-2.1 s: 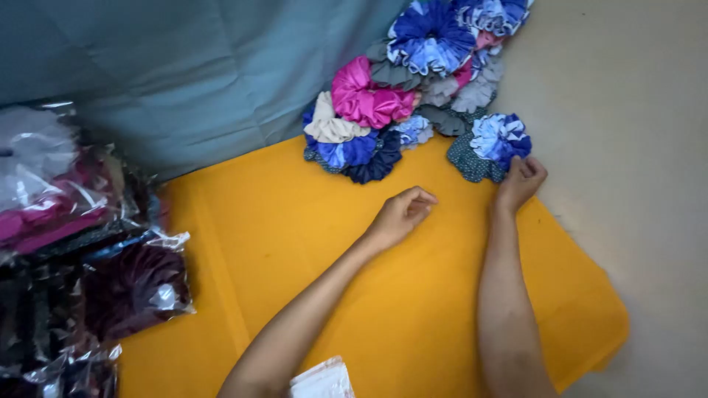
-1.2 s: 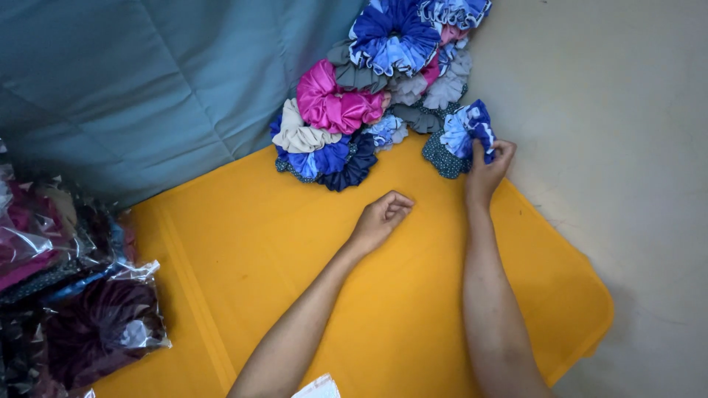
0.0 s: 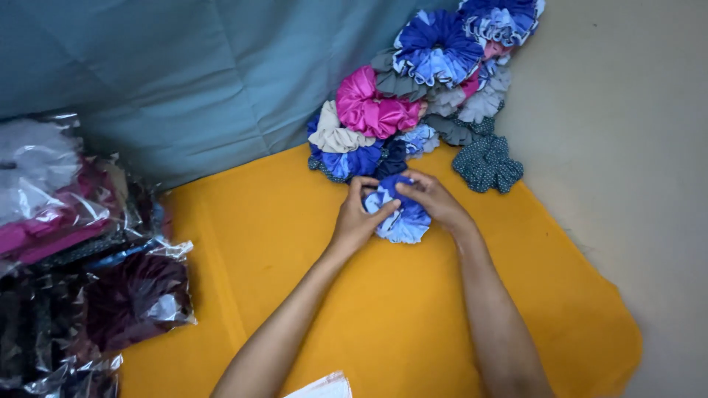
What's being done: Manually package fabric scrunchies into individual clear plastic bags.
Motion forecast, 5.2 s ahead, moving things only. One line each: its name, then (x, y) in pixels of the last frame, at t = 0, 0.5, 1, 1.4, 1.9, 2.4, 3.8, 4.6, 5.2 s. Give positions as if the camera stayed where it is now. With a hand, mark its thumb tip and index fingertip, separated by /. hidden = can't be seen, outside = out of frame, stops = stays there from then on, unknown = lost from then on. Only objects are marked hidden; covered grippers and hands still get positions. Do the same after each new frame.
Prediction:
two-tone blue ruffled scrunchie: (398, 210) (309, 234) (286, 244) (278, 233) (272, 240) (276, 238) (278, 242) stops
left hand: (399, 203)/(378, 185) (287, 233)/(280, 228) (274, 246)/(264, 251) (265, 257)/(259, 240) (267, 280)/(276, 254) (272, 275)/(272, 260) (281, 283)/(274, 267) (279, 272)/(273, 263) (265, 263)/(266, 261)
right hand: (392, 189)/(393, 185) (317, 252)/(312, 184) (285, 241)/(259, 209) (274, 276)/(264, 256) (306, 258)/(291, 259) (303, 261)/(297, 260) (296, 274)/(298, 270) (298, 266)/(303, 265) (304, 262)/(313, 261)

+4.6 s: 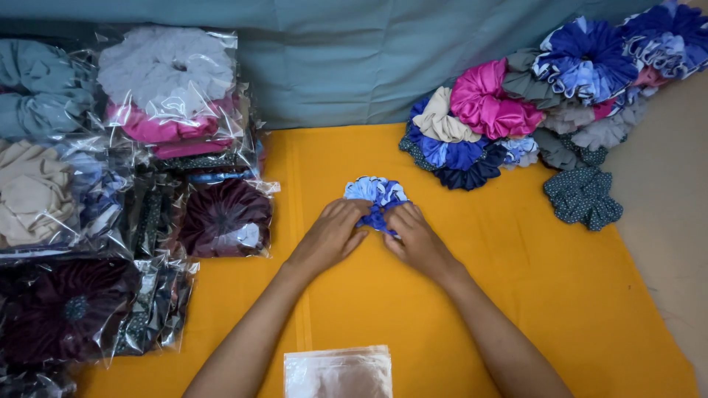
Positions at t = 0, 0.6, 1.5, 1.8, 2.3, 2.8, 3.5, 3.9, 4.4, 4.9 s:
left hand: (370, 232)/(365, 221) (356, 220)/(359, 218) (370, 230)/(365, 229) (365, 241)/(368, 229) (369, 235)/(366, 233) (361, 230)/(370, 223) stops
right hand: (384, 232)/(389, 233) (389, 231)/(399, 232) (381, 241)/(385, 233) (383, 245)/(383, 239) (374, 246)/(381, 234) (389, 234)/(387, 227) (383, 244)/(381, 235) (389, 239)/(381, 234) (379, 234)/(374, 227) (373, 235)/(371, 230)

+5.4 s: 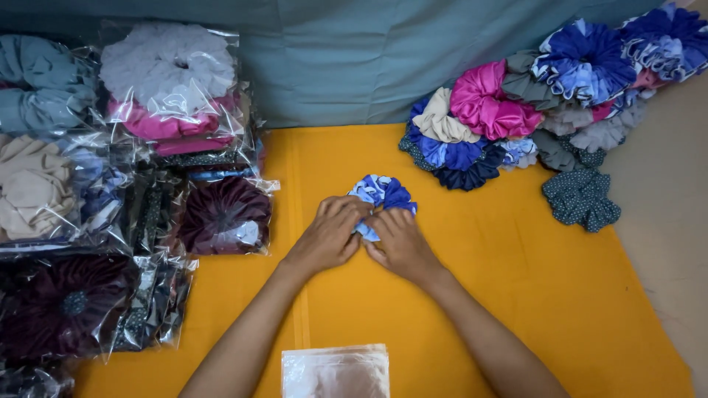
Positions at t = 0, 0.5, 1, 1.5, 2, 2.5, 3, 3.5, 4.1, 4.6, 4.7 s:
left hand: (363, 236)/(363, 225) (365, 232)/(359, 225) (367, 234)/(364, 230) (361, 229)/(361, 222) (360, 228)/(360, 221) (358, 221)/(364, 219) (363, 230)/(368, 233) (366, 224)/(362, 220) (365, 222)/(367, 220) (366, 228)/(366, 225) (367, 229)/(365, 225)
right hand: (367, 243)/(367, 227) (374, 241)/(374, 226) (386, 232)/(385, 229) (386, 226)/(388, 226) (391, 230)/(388, 229) (385, 232)/(386, 231) (385, 240)/(385, 231) (393, 230)/(393, 227) (394, 230)/(393, 228) (393, 233)/(385, 226) (379, 237)/(374, 223)

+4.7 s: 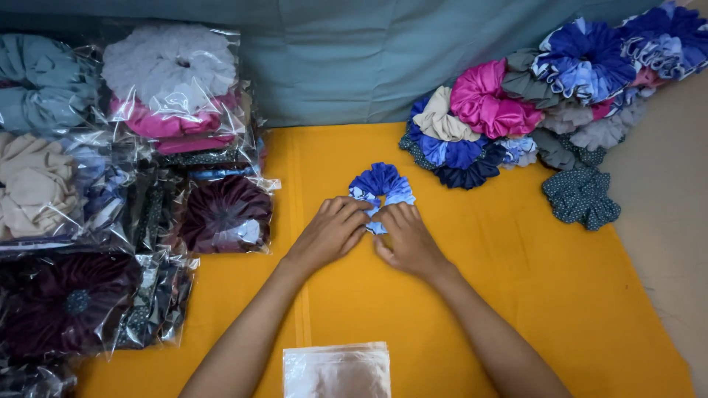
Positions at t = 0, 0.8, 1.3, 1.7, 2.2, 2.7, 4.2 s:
left hand: (367, 229)/(366, 225) (371, 225)/(360, 227) (366, 224)/(362, 223) (366, 226)/(370, 212) (353, 218)/(364, 214) (354, 224)/(362, 230) (365, 228)/(365, 222)
right hand: (380, 238)/(375, 224) (378, 228)/(389, 221) (391, 222)/(386, 220) (374, 239)/(377, 225) (401, 231)/(388, 220) (374, 233)/(389, 226) (386, 228)/(385, 223)

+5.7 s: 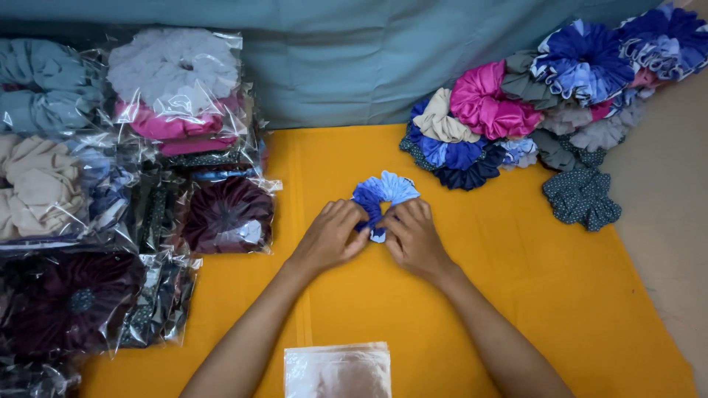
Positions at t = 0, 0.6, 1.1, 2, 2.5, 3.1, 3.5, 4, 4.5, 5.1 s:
single clear plastic bag: hidden hidden hidden (330, 376) (336, 344) (334, 342) (347, 331) (342, 246) (343, 202) (342, 187)
stack of clear plastic bags: (337, 371) (337, 371) (335, 374) (341, 380) (348, 349) stops
left hand: (367, 229)/(367, 222) (365, 218)/(370, 219) (363, 227)/(363, 222) (360, 230)/(362, 224) (356, 287)/(341, 279) (338, 291)/(348, 283) (338, 279)/(349, 268) (308, 219)/(308, 216) (294, 183)/(309, 180) (297, 203)/(306, 177)
right hand: (388, 231)/(382, 229) (363, 351)/(350, 338) (351, 352)/(352, 340) (371, 338)/(345, 346) (376, 298)/(367, 295) (390, 211)/(356, 210) (344, 198)/(347, 194) (393, 202)/(392, 203) (439, 344)/(454, 354) (375, 202)/(364, 167)

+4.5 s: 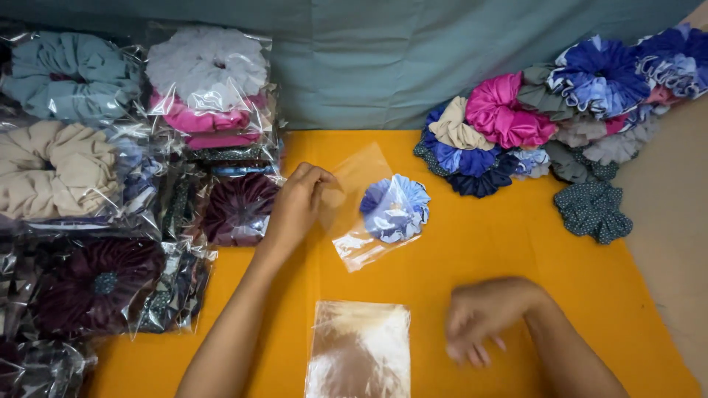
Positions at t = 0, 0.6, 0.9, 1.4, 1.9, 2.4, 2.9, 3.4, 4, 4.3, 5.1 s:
two-tone blue ruffled scrunchie: (395, 208) (391, 211) (416, 221) (431, 231) (454, 223) (386, 229) (382, 239) (379, 247) (391, 225) (388, 218) (386, 218)
single clear plastic bag: (363, 207) (362, 193) (364, 203) (360, 190) (360, 189) (362, 185) (361, 183) (362, 185) (365, 175) (376, 174) (371, 181)
left hand: (318, 185)/(332, 184) (317, 205)/(328, 181) (324, 208)/(336, 181) (371, 231)/(371, 220) (366, 227)/(365, 224) (360, 227)/(368, 221) (358, 208)/(361, 206) (364, 206)/(366, 202) (372, 216)/(376, 212) (365, 211)/(347, 185) (365, 213)/(354, 193)
right hand: (451, 353)/(465, 365) (393, 210)/(385, 175) (417, 222)/(419, 195) (430, 232)/(416, 205) (453, 218)/(442, 193) (385, 223)/(376, 193) (381, 237)/(377, 217) (375, 242)/(372, 229) (386, 217)/(408, 172) (385, 212)/(404, 174) (403, 201)/(405, 185)

